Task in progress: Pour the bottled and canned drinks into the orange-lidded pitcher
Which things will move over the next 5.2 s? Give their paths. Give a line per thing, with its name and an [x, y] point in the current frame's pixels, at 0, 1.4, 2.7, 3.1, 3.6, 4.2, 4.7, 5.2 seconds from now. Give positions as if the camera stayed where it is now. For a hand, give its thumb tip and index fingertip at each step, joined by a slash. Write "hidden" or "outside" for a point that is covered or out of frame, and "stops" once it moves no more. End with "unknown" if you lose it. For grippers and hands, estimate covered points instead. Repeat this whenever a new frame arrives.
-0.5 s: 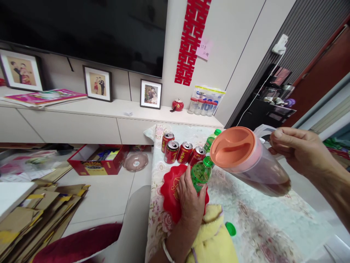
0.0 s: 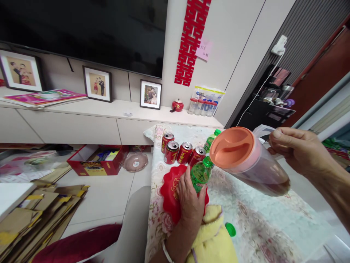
clear pitcher with orange lid: [250, 162] [250, 161] [249, 161] [247, 162] [244, 163] [241, 165] [244, 167] [250, 170]
right hand: [268, 133]/[275, 145] [267, 132]/[276, 145] [266, 133]/[272, 143] [266, 133]/[274, 145] [266, 137]/[278, 151] [265, 144]/[277, 156] [272, 147]/[283, 161] [279, 148]/[292, 164]

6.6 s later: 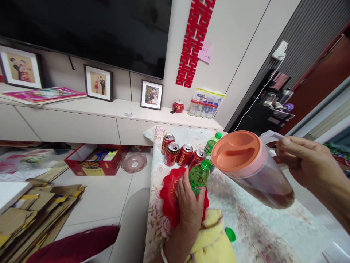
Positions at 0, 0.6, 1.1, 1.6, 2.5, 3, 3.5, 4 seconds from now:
right hand: [276, 140]/[282, 153] [277, 139]/[285, 153] [278, 138]/[279, 143] [279, 137]/[281, 144] [279, 136]/[282, 146] [280, 135]/[286, 147] [282, 135]/[286, 145] [281, 134]/[284, 142]

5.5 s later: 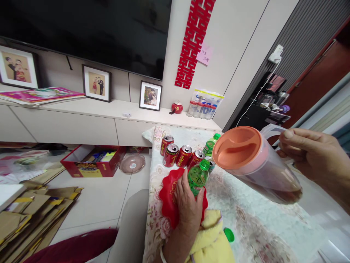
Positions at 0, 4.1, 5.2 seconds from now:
right hand: [282, 135]/[283, 142] [272, 136]/[271, 142] [270, 137]/[271, 141]

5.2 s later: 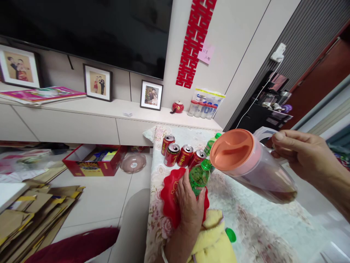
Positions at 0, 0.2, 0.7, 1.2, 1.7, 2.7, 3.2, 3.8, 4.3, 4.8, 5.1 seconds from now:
clear pitcher with orange lid: [252, 166] [252, 166] [252, 166] [249, 167] [243, 169] [249, 174] [250, 182] [257, 185] stops
green bottle cap: [231, 235] [231, 235] [231, 235] [231, 235] [231, 235] [231, 235] [231, 235] [231, 235] [231, 235] [230, 235] [235, 220]
right hand: [271, 137]/[272, 142] [271, 138]/[272, 142] [272, 137]/[273, 143] [270, 138]/[272, 145] [267, 143]/[279, 156] [276, 171]/[284, 183] [274, 181]/[276, 195] [279, 188]/[275, 193] [266, 224]/[264, 219] [231, 239]/[226, 228] [231, 225]/[231, 215]

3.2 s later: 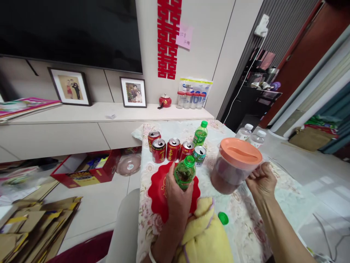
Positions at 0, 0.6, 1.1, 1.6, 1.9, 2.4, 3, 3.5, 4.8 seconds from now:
clear pitcher with orange lid: [235, 166] [241, 168] stops
green bottle cap: [223, 218] [223, 218] [223, 218] [223, 218] [224, 205] [198, 157] [190, 159] [191, 156] [190, 158]
right hand: [261, 161]/[265, 173] [266, 166]/[264, 172] [256, 202]/[255, 198] [224, 223]/[219, 212] [221, 210]/[220, 201] [196, 162]/[195, 155] [189, 162]/[183, 158] [184, 164]/[193, 160] [189, 163]/[185, 155]

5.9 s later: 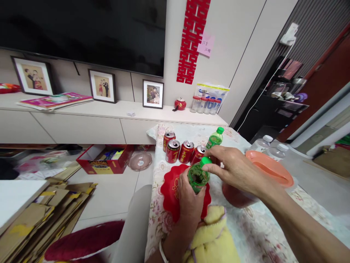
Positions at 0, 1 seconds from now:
right hand: [204, 164]/[205, 163] [217, 196]/[219, 204]

